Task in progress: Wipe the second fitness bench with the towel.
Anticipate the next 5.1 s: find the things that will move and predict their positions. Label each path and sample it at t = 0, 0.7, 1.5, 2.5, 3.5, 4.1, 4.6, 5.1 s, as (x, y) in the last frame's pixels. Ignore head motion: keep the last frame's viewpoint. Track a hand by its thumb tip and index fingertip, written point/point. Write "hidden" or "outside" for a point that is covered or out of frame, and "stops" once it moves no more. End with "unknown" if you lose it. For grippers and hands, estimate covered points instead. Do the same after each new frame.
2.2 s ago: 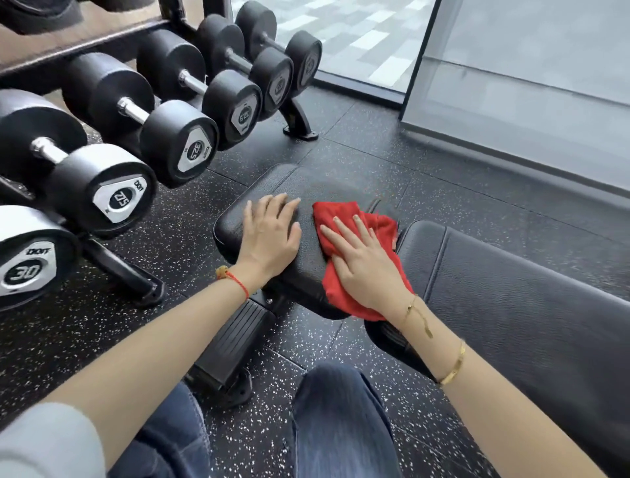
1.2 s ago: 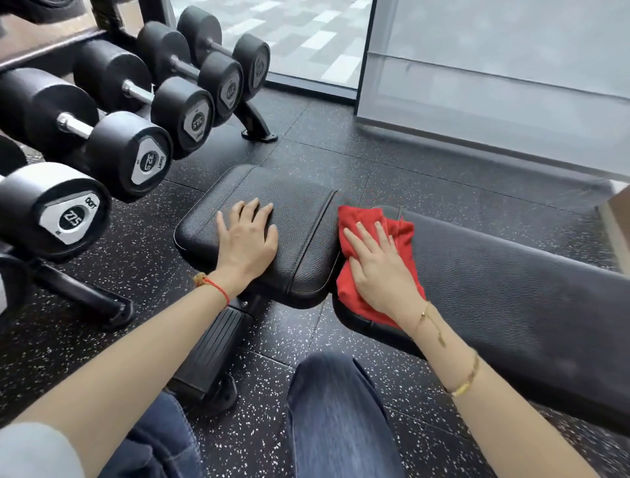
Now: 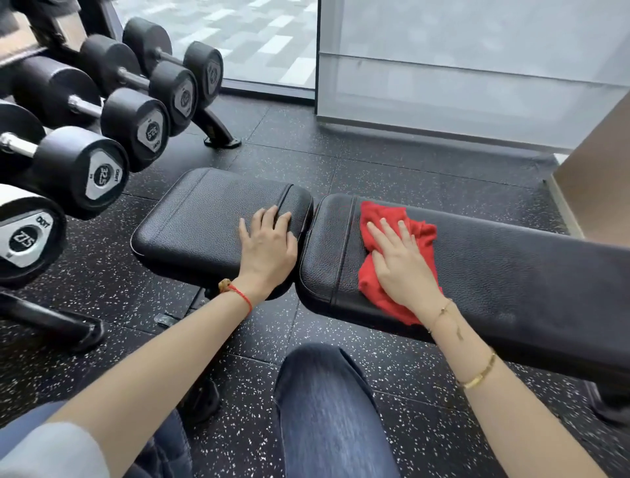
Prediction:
red towel: (398, 260) (465, 255) (537, 276) (475, 282) (363, 229) (301, 213) (281, 207) (260, 208)
left hand: (289, 234)/(286, 213) (352, 241)/(352, 221) (352, 244)/(351, 223) (353, 245)/(352, 221) (257, 224)/(260, 209) (227, 223)/(225, 207) (199, 216)/(201, 204) (184, 215)/(185, 199)
right hand: (378, 251)/(373, 221) (443, 241)/(442, 216) (516, 258)/(521, 234) (454, 269)/(445, 240) (340, 218)/(332, 197) (275, 206)/(265, 185) (254, 201)/(246, 181) (237, 203)/(222, 182)

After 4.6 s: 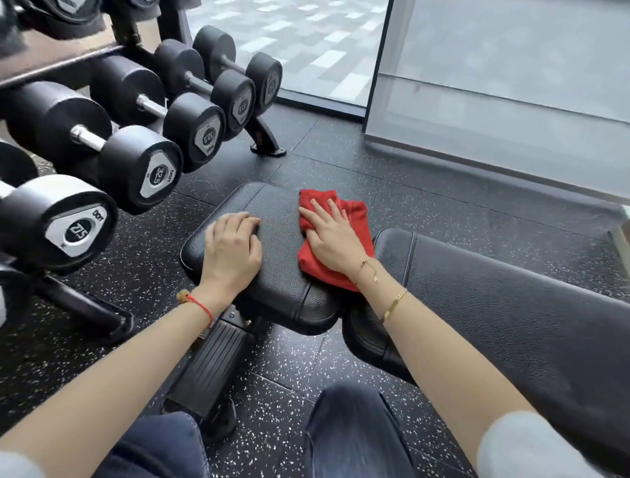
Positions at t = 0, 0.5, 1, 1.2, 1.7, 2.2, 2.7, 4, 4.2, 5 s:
red towel: (335, 238) (313, 236) (301, 252) (337, 256) (410, 280) (431, 312) (478, 326) (534, 363) (598, 356) outside
left hand: (252, 238)/(254, 225) (237, 235)/(238, 216) (237, 233)/(239, 217) (250, 233)/(252, 219) (342, 262)/(346, 246) (343, 265)/(348, 251) (402, 290)/(405, 273) (409, 293)/(410, 271) (435, 308)/(436, 284) (505, 328)/(504, 305)
right hand: (309, 228)/(302, 205) (291, 228)/(278, 204) (279, 249)/(265, 224) (320, 248)/(308, 222) (394, 267)/(388, 237) (418, 304)/(407, 269) (461, 317)/(452, 281) (501, 344)/(495, 305) (568, 331)/(566, 298) (600, 329)/(597, 297)

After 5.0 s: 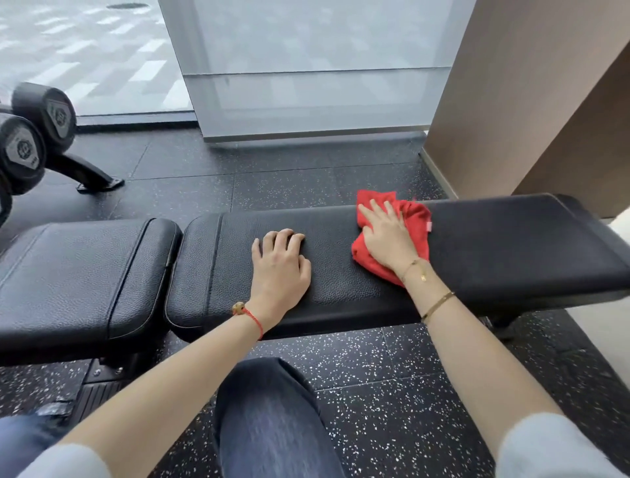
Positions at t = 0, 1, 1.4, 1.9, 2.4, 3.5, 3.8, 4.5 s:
red towel: (392, 236) (400, 269) (441, 231) (362, 250) (297, 248) (415, 266) (371, 235) (317, 250)
left hand: (300, 257)/(299, 238) (300, 259)/(298, 240) (301, 258)/(298, 240) (288, 262)/(288, 246) (235, 265)/(233, 248) stops
right hand: (368, 226)/(363, 203) (380, 264)/(365, 239) (417, 217)/(412, 197) (342, 246)/(325, 224) (271, 250)/(254, 227) (392, 257)/(380, 232) (345, 225)/(337, 204) (320, 242)/(350, 226)

